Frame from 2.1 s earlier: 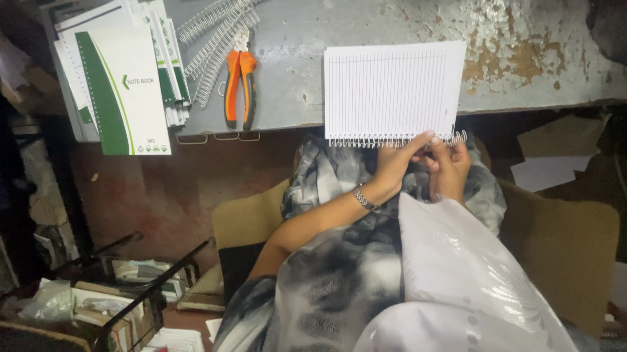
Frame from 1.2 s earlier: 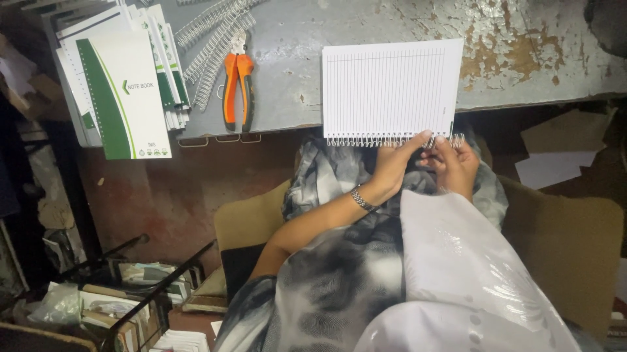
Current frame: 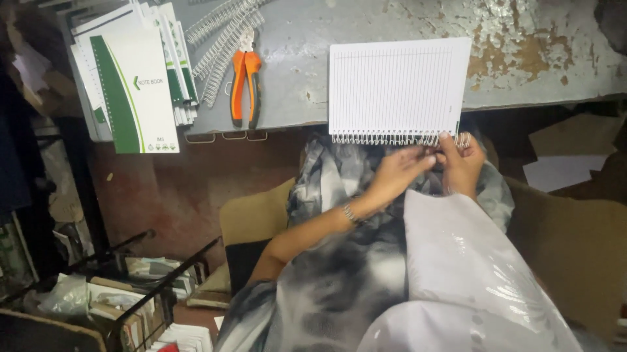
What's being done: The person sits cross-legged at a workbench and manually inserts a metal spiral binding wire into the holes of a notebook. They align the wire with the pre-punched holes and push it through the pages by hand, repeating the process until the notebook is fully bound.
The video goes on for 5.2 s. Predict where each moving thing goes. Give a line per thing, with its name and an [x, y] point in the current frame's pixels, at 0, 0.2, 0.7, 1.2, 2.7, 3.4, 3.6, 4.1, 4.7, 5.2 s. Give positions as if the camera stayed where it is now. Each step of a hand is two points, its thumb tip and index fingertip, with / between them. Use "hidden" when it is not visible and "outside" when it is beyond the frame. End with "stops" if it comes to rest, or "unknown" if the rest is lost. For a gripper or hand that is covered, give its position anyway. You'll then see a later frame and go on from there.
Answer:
left hand: [443, 157]/[427, 149] [409, 166]/[407, 166] [415, 143]/[416, 130] [418, 150]/[414, 128] [406, 137]/[398, 134] [404, 145]/[395, 143] [405, 147]/[394, 144] [410, 148]/[400, 139] [409, 146]/[400, 138] [408, 149]/[395, 139]
right hand: [444, 134]/[449, 144] [440, 135]/[445, 145] [442, 134]/[447, 141] [445, 134]/[450, 139] [409, 143]/[409, 140] [415, 147]/[422, 148] [417, 147]/[418, 144] [416, 149]/[413, 140] [425, 163]/[408, 138] [440, 158]/[446, 146]

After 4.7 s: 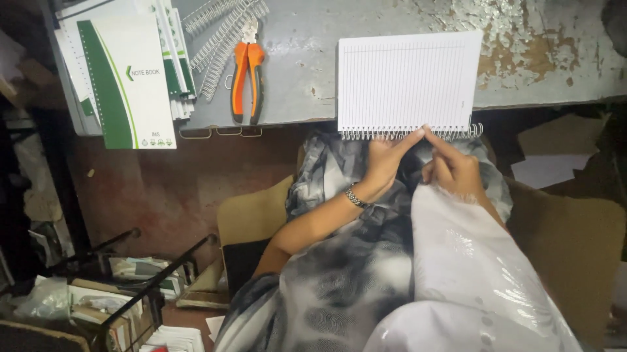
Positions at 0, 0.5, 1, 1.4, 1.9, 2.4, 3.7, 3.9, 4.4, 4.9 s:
left hand: [416, 141]/[406, 133] [414, 144]/[399, 134] [414, 141]/[398, 130] [410, 140]/[397, 131] [421, 133]/[391, 153] [421, 133]/[416, 130] [328, 129]/[342, 133] [337, 135]/[348, 143] [344, 136]/[343, 125] [338, 128]/[345, 120]
right hand: [436, 157]/[420, 132] [452, 153]/[455, 141] [458, 134]/[466, 142] [464, 133]/[479, 130] [464, 134]/[480, 126] [467, 141]/[477, 145] [459, 140]/[428, 139] [458, 141]/[446, 143] [391, 41]/[385, 30] [389, 50]/[381, 39]

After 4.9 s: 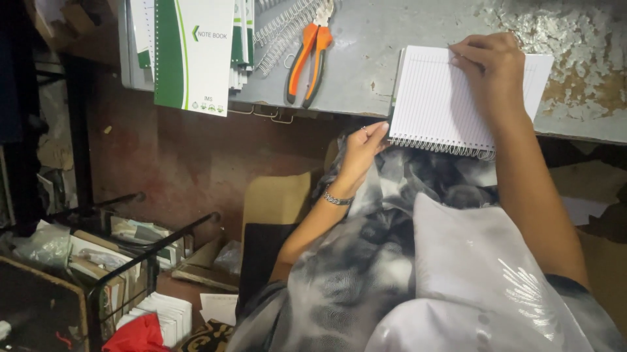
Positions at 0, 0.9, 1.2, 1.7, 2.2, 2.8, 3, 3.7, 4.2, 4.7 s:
metal spiral binding wire: [455, 149] [458, 152] [452, 152] [452, 151] [452, 153] [468, 155] [469, 155] [475, 156] [465, 157] [453, 154]
left hand: [386, 127]/[392, 120] [388, 135]/[386, 123] [391, 146]/[383, 131] [395, 141]/[397, 138] [397, 137]/[397, 140] [392, 134]/[393, 140] [394, 135]/[393, 144] [398, 136]/[397, 136] [415, 140]/[405, 139] [429, 141]/[420, 139]
right hand: [454, 59]/[451, 46] [503, 72]/[499, 52] [428, 118]/[428, 88] [406, 119]/[400, 90] [407, 119]/[401, 90] [411, 159]/[409, 147] [418, 151]/[408, 144] [430, 152]/[423, 139] [438, 158]/[432, 148] [452, 152]/[453, 146]

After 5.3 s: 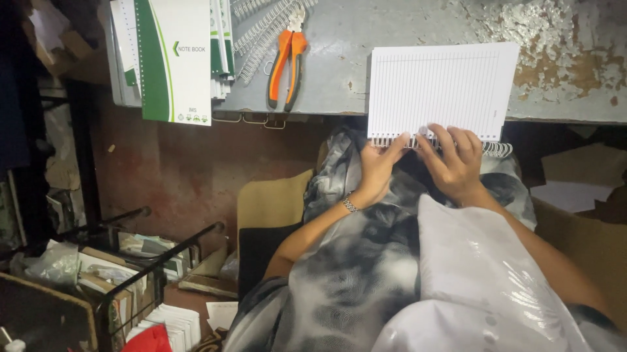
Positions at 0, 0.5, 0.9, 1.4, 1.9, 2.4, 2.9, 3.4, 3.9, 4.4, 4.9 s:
white lined notebook with punched holes: [440, 93] [438, 91] [438, 90] [439, 90] [439, 89] [440, 91] [441, 93] [445, 90] [434, 84] [433, 86] [429, 79]
metal spiral binding wire: [438, 145] [434, 143] [437, 142] [438, 143] [437, 141] [437, 144] [448, 142] [454, 140] [436, 136] [432, 138] [426, 131]
left hand: [410, 135]/[400, 130] [421, 134]/[407, 126] [417, 130]/[406, 124] [418, 132]/[405, 127] [415, 136]/[404, 131] [427, 138]/[428, 137] [421, 136]/[428, 149] [430, 135]/[435, 145] [426, 135]/[429, 136] [416, 142]/[415, 143] [429, 137]/[429, 132]
right hand: [418, 146]/[417, 137] [427, 144]/[427, 139] [424, 142]/[427, 144] [423, 142]/[427, 141] [426, 143]/[429, 141] [423, 146]/[421, 142] [432, 149]/[438, 147] [443, 144]/[447, 143] [433, 156]/[429, 137] [421, 141]/[422, 142] [433, 131]/[439, 126]

